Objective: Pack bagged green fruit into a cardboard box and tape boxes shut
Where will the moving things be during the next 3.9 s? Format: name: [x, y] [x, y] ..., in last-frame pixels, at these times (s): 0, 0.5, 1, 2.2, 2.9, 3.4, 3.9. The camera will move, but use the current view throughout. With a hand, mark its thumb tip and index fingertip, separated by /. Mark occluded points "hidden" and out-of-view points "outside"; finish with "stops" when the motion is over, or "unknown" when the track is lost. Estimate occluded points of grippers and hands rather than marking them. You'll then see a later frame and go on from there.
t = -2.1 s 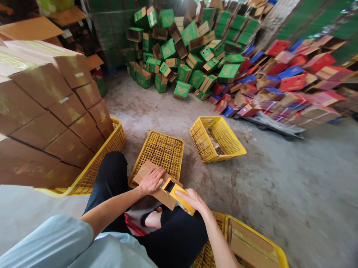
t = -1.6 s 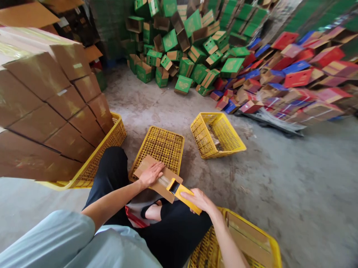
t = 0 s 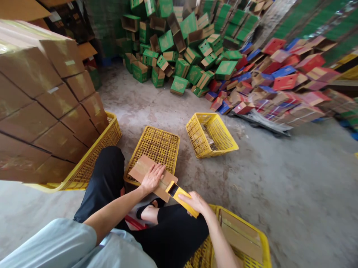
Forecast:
small brown cardboard box: [153, 178] [146, 170] [145, 169] [145, 171] stops
yellow tape dispenser: [182, 199] [169, 197] [169, 198] [173, 206] [173, 208] [182, 215] [176, 207]
left hand: [163, 175]/[166, 166] [156, 168]/[158, 158] [161, 172]/[163, 161] [165, 176]/[167, 172] [169, 184]/[173, 186] [170, 183]/[172, 184] [170, 185]/[175, 184]
right hand: [179, 194]/[184, 204] [165, 189]/[167, 200] [168, 193]/[170, 202] [172, 202]/[174, 211] [172, 205]/[173, 213] [180, 209]/[184, 220] [173, 201]/[176, 210]

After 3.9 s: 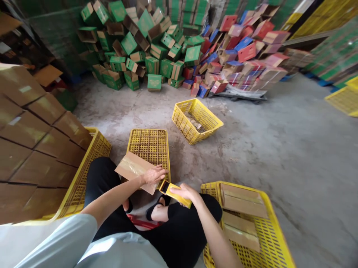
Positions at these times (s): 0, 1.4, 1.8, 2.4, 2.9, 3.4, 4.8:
small brown cardboard box: [139, 172] hidden [127, 172] [123, 168] [124, 169] [124, 167] [140, 179]
yellow tape dispenser: [175, 194] [161, 179] [147, 173] [149, 175] [151, 176] [159, 179] [137, 176]
right hand: [170, 189]/[176, 197] [155, 174]/[167, 182] [140, 168]/[150, 177] [142, 168]/[152, 178] [145, 171]/[155, 180] [154, 175]/[163, 184] [132, 170]/[138, 179]

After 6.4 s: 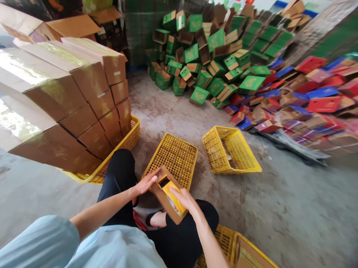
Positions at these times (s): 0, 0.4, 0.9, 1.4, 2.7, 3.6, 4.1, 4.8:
small brown cardboard box: [168, 194] [170, 195] [169, 189] [170, 189] [164, 183] [165, 184] [166, 184] [166, 187]
yellow tape dispenser: [172, 195] [175, 198] [173, 191] [179, 201] [175, 200] [181, 213] [183, 216] [186, 225]
left hand: [157, 177]/[161, 169] [160, 202]/[166, 179] [161, 193]/[169, 173] [161, 194]/[168, 174] [159, 194]/[170, 178] [161, 203]/[171, 182] [164, 209]/[175, 189] [165, 221]/[179, 200]
right hand: [171, 186]/[171, 198] [173, 190]/[173, 201] [172, 182]/[171, 191] [178, 193]/[178, 204] [174, 191]/[173, 202] [179, 203]/[178, 215] [182, 209]/[181, 219] [184, 215]/[184, 226]

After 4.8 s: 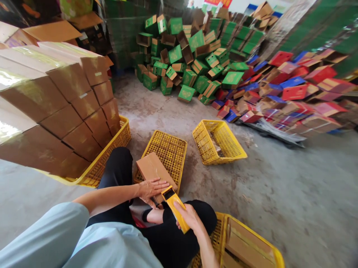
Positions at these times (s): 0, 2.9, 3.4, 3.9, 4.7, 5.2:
small brown cardboard box: [156, 178] [151, 165] [163, 186] [163, 183] [163, 177] [162, 177]
yellow tape dispenser: [176, 208] hidden [194, 217] [183, 192] [176, 189] [181, 197]
left hand: [157, 208]/[169, 188] [145, 144]/[143, 148] [152, 156]/[152, 166] unknown

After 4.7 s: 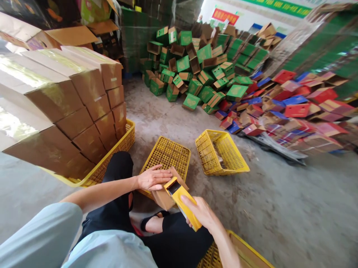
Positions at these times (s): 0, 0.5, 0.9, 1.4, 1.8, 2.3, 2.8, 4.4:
small brown cardboard box: [169, 188] [168, 188] [170, 190] [171, 189] [171, 190] [171, 189] [171, 190] [165, 204]
yellow tape dispenser: [183, 203] [188, 211] [191, 214] [190, 215] [195, 223] [193, 224] [194, 229] [166, 192]
left hand: [162, 189]/[172, 180] [162, 185]/[171, 180] [164, 198]/[175, 187] [167, 203]/[178, 191] [171, 203]/[178, 193] [172, 210]/[183, 194] [171, 215]/[185, 200] [159, 175]/[162, 171]
right hand: [182, 195]/[184, 207] [188, 204]/[190, 217] [190, 205]/[192, 218] [190, 207]/[191, 219] [194, 214]/[195, 226] [195, 218]/[194, 229] [194, 221]/[193, 232] [163, 185]/[162, 196]

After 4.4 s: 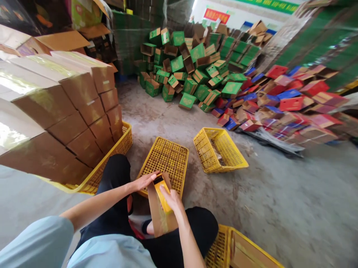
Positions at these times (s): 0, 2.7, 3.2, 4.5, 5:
small brown cardboard box: [163, 204] [165, 190] [163, 190] [162, 186] [164, 183]
yellow tape dispenser: [163, 192] [175, 196] [177, 197] [179, 199] [180, 202]
left hand: [156, 175]/[159, 171] [156, 199]/[157, 174] [156, 201]/[163, 181] [159, 195]/[168, 183] [160, 198]/[169, 181]
right hand: [161, 185]/[159, 196] [171, 189]/[174, 199] [174, 192]/[176, 201] [177, 190]/[178, 202] [178, 193]/[178, 205]

